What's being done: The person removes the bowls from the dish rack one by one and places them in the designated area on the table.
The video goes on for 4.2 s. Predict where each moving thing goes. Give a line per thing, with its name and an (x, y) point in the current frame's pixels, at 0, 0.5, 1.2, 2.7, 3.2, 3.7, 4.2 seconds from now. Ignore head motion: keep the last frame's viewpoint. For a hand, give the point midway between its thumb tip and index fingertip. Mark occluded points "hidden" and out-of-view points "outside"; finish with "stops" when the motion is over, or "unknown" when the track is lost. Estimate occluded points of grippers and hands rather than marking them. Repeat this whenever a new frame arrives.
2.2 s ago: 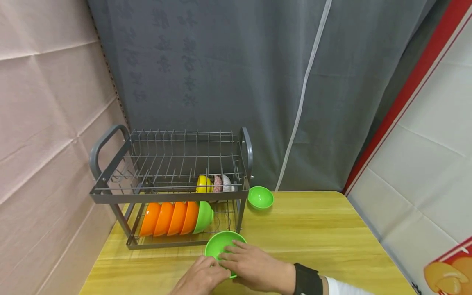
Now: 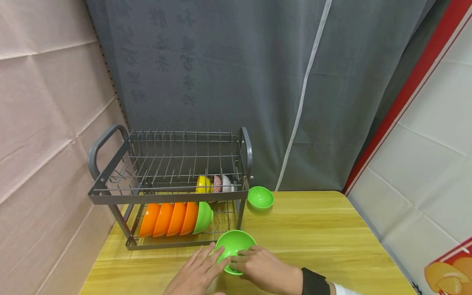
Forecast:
green bowl: (236, 252) (239, 252) (260, 241) (290, 216) (293, 211) (294, 202) (292, 201)
left hand: (231, 279) (230, 284) stops
right hand: (236, 276) (238, 277) (258, 263) (286, 229) (289, 222) (290, 213) (288, 213)

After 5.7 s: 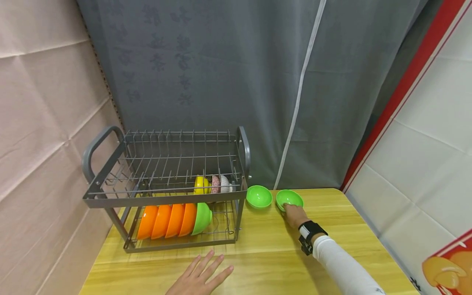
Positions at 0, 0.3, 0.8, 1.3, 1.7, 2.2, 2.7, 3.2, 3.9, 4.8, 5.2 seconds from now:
green bowl: (290, 201) (289, 201) (287, 190) (270, 187) (262, 190) (261, 192) (258, 195) stops
left hand: (232, 289) (232, 289) (232, 288) (232, 288) (231, 287) (231, 287) (231, 287) (231, 287) (229, 285) (223, 282) (221, 281)
right hand: (287, 215) (286, 214) (283, 200) (265, 198) (258, 201) (259, 206) (255, 206) (255, 198) (254, 201) (256, 223) (252, 238)

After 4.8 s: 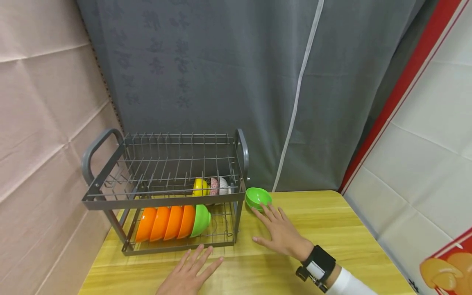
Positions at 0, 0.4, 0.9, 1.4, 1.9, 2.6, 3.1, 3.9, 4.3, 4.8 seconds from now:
left hand: (222, 283) (220, 283) (217, 277) (217, 277) (215, 259) (202, 225) (198, 226) (198, 230) (203, 231) (205, 236)
right hand: (255, 225) (250, 240) (241, 261) (238, 271) (233, 277) (230, 277) (230, 276) (230, 270) (229, 255) (224, 248)

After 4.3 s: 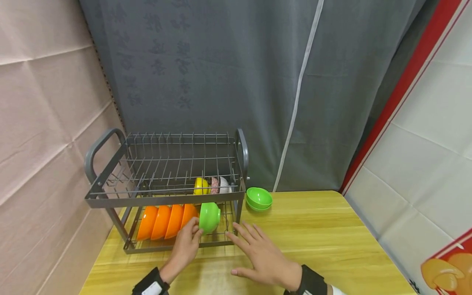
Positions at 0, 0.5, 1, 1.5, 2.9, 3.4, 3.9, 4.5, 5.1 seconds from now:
green bowl: (209, 218) (210, 219) (210, 228) (205, 239) (227, 241) (246, 236) (266, 219) (269, 202) (270, 194)
left hand: (204, 230) (205, 235) (206, 246) (205, 258) (229, 275) (237, 287) (243, 285) (251, 271) (255, 271)
right hand: (229, 254) (224, 247) (217, 243) (208, 254) (236, 273) (252, 265) (269, 244) (272, 224) (272, 212)

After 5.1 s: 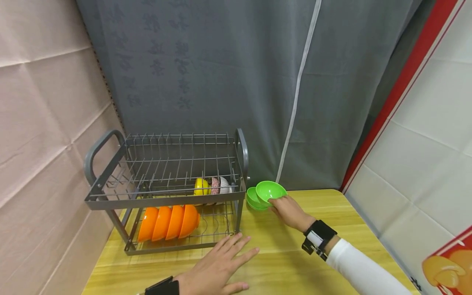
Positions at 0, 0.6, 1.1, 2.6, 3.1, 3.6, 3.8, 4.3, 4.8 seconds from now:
green bowl: (271, 193) (268, 189) (262, 192) stops
left hand: (257, 270) (257, 273) (256, 273) (256, 274) (251, 273) (247, 269) (244, 269) (237, 264) (226, 260)
right hand: (272, 211) (269, 204) (263, 204) (258, 200) (257, 202) (256, 212) (255, 217) (251, 231) (242, 241)

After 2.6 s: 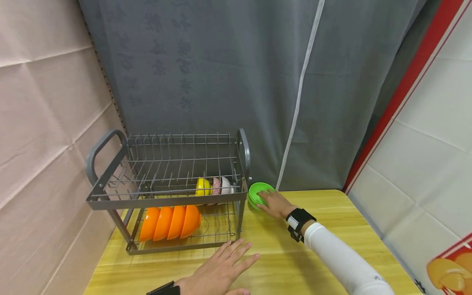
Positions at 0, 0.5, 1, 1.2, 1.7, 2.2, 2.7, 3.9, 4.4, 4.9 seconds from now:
left hand: (258, 276) (253, 274) (249, 270) (246, 270) (239, 265) (228, 261) (220, 256) (197, 222) (190, 214) (188, 223)
right hand: (259, 201) (259, 202) (258, 212) (257, 218) (253, 232) (244, 242) (232, 255) (219, 268) unknown

